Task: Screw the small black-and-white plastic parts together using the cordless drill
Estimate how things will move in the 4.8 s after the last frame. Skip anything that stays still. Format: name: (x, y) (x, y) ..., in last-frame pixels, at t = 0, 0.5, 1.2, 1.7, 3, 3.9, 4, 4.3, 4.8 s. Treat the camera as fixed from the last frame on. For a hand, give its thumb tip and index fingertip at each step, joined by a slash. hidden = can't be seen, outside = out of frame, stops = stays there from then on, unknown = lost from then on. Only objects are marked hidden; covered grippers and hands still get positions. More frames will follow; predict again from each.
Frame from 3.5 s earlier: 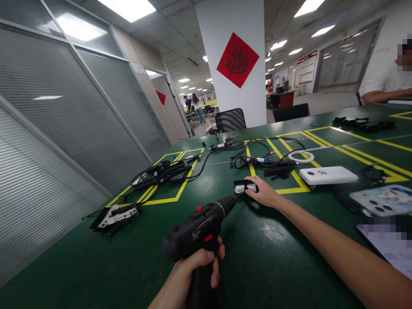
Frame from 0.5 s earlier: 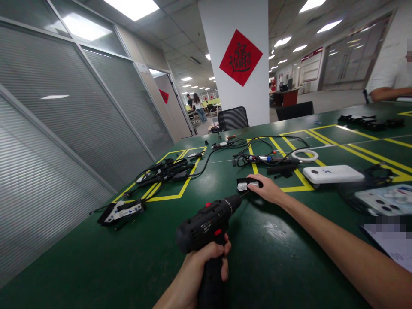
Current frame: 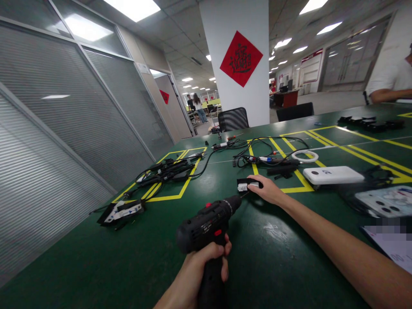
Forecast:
black cordless drill: (207, 227) (207, 227) (207, 227) (206, 227) (228, 265) (262, 274) stops
left hand: (223, 247)/(229, 240) (223, 246)/(228, 240) (223, 245)/(228, 240) (222, 244)/(231, 237) (219, 268)/(224, 248) (242, 224)/(244, 197) (245, 201)/(245, 180) (249, 195)/(250, 185) (243, 192)/(244, 179)
right hand: (251, 186)/(247, 178) (251, 186)/(247, 179) (251, 186)/(247, 178) (251, 187)/(247, 178) (257, 179)/(248, 176) (257, 182)/(249, 179) (256, 182)/(247, 179) (256, 182)/(248, 179) (242, 172)/(235, 174)

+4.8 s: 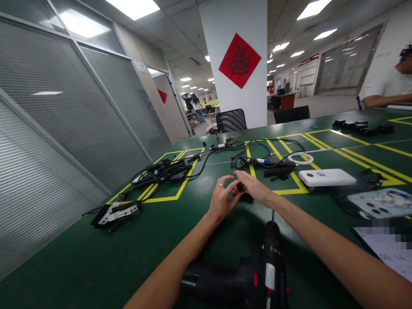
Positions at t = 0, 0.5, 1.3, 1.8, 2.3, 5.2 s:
black plastic housing: (243, 188) (243, 184) (209, 192) (165, 224) (108, 265) hidden
white plastic insert: (246, 188) (244, 188) (257, 177) (256, 179) (253, 178) hidden
left hand: (240, 193)/(241, 181) (241, 192)/(241, 186) (212, 199)/(209, 185) unknown
right hand: (239, 173)/(233, 175) (249, 190)/(247, 186) (265, 173)/(267, 183) (263, 175)/(264, 183) (260, 174)/(261, 182) (248, 185)/(241, 181)

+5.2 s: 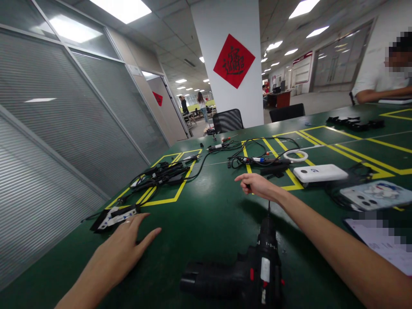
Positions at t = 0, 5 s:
left hand: (165, 228)/(160, 212) (128, 261)/(119, 259)
right hand: (244, 184)/(237, 181) (260, 173)/(254, 173)

